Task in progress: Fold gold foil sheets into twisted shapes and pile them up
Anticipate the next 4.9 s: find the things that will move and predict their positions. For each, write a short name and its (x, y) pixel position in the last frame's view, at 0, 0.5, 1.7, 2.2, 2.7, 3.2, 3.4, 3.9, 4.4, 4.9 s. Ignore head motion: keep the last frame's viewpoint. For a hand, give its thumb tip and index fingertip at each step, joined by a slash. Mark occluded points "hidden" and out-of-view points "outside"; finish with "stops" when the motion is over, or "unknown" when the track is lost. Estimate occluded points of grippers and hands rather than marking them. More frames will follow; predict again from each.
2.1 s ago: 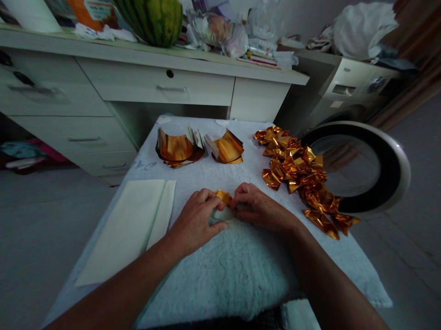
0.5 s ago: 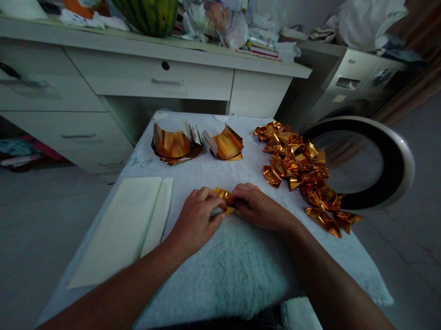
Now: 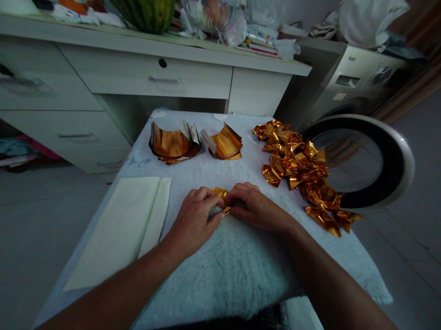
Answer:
left hand: (221, 212)/(224, 209) (222, 215)/(219, 216) (219, 212)/(220, 212) (219, 212)/(224, 212) (213, 210)/(222, 212) (213, 208)/(224, 211) (220, 212)/(224, 211) (217, 214)/(223, 211) (213, 218)/(223, 210) (200, 198)/(205, 197)
right hand: (230, 209)/(229, 208) (229, 209)/(229, 210) (229, 206)/(229, 208) (230, 207)/(228, 208) (227, 208)/(227, 207) (218, 222)/(226, 209) (234, 214)/(227, 210) (238, 208)/(226, 207) (230, 216)/(227, 209) (227, 212)/(227, 213)

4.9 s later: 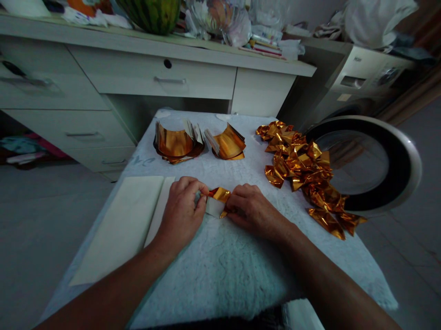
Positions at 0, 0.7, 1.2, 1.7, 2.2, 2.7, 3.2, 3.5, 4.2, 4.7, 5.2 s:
left hand: (203, 197)/(208, 196) (207, 200)/(214, 196) (204, 206)/(211, 191) (208, 206)/(215, 208) (213, 208)/(218, 210) (214, 207)/(219, 206) (214, 208)/(220, 206) (214, 209)/(225, 207) (213, 203)/(212, 208) (212, 200)/(209, 206) (212, 198)/(205, 205)
right hand: (230, 212)/(229, 213) (228, 213)/(225, 215) (239, 202)/(234, 208) (243, 205)/(236, 206) (241, 204)/(233, 204) (237, 202)/(231, 205) (237, 203)/(233, 208) (237, 203)/(231, 207) (236, 200)/(233, 203) (235, 198)/(234, 201) (235, 195)/(234, 198)

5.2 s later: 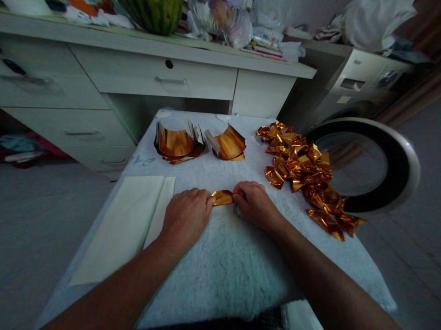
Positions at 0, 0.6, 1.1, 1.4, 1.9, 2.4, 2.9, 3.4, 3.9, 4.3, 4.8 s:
left hand: (213, 198)/(206, 205) (212, 200)/(204, 207) (210, 199)/(216, 199) (209, 201)/(221, 198) (202, 200)/(219, 195) (208, 201)/(218, 195) (207, 202)/(217, 196) (207, 202)/(218, 197) (207, 202)/(218, 197) (211, 202)/(219, 196) (211, 201)/(218, 197)
right hand: (235, 195)/(234, 199) (235, 195)/(234, 198) (234, 194)/(232, 196) (233, 196)/(226, 201) (220, 200)/(227, 199) (215, 201)/(226, 198) (226, 199)/(229, 196) (236, 197)/(238, 195) (244, 194)/(239, 195) (230, 198)/(232, 197) (229, 199)/(232, 196)

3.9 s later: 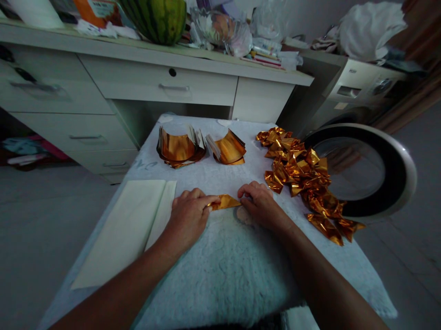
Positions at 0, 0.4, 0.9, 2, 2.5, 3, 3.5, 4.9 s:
left hand: (207, 206)/(218, 201) (212, 206)/(219, 200) (212, 205)/(219, 201) (198, 209)/(221, 203) (208, 215)/(220, 202) (212, 209)/(220, 200) (211, 200)/(217, 197) (208, 198)/(212, 191)
right hand: (244, 198)/(239, 199) (230, 202)/(232, 201) (229, 203)/(232, 200) (231, 203)/(233, 200) (237, 209)/(232, 199) (237, 204)/(232, 202) (236, 203)/(232, 200) (234, 202)/(228, 197)

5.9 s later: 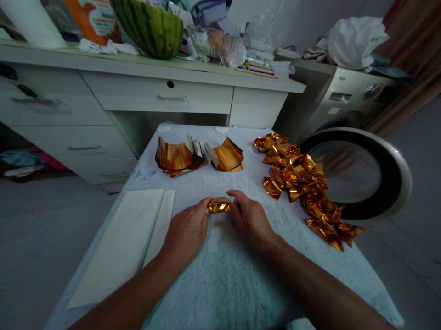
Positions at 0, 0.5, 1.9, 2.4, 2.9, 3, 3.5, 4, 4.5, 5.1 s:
left hand: (205, 210)/(212, 200) (207, 207)/(214, 200) (207, 211)/(214, 206) (212, 211)/(218, 205) (209, 212)/(216, 205) (210, 213)/(217, 207) stops
right hand: (232, 204)/(226, 195) (230, 205)/(227, 207) (229, 209)/(224, 208) (231, 206)/(228, 206) (228, 208)/(225, 207) (229, 207)/(226, 205) (230, 206)/(227, 207) (229, 210)/(226, 202) (233, 206)/(230, 201) (234, 207)/(233, 207)

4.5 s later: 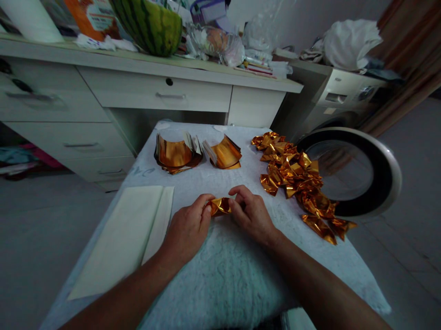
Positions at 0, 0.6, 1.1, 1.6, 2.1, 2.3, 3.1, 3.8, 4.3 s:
gold foil sheet: (220, 206) (221, 206) (220, 205) (220, 206) (221, 207) (221, 207) (247, 167) (302, 163) (301, 164)
right hand: (231, 202)/(228, 197) (232, 203)/(231, 204) (234, 211)/(229, 209) (235, 213)/(225, 211) (236, 215)/(228, 212) (235, 216)/(232, 214) (254, 183)/(253, 180) (298, 171)/(313, 161) (252, 184)/(250, 181)

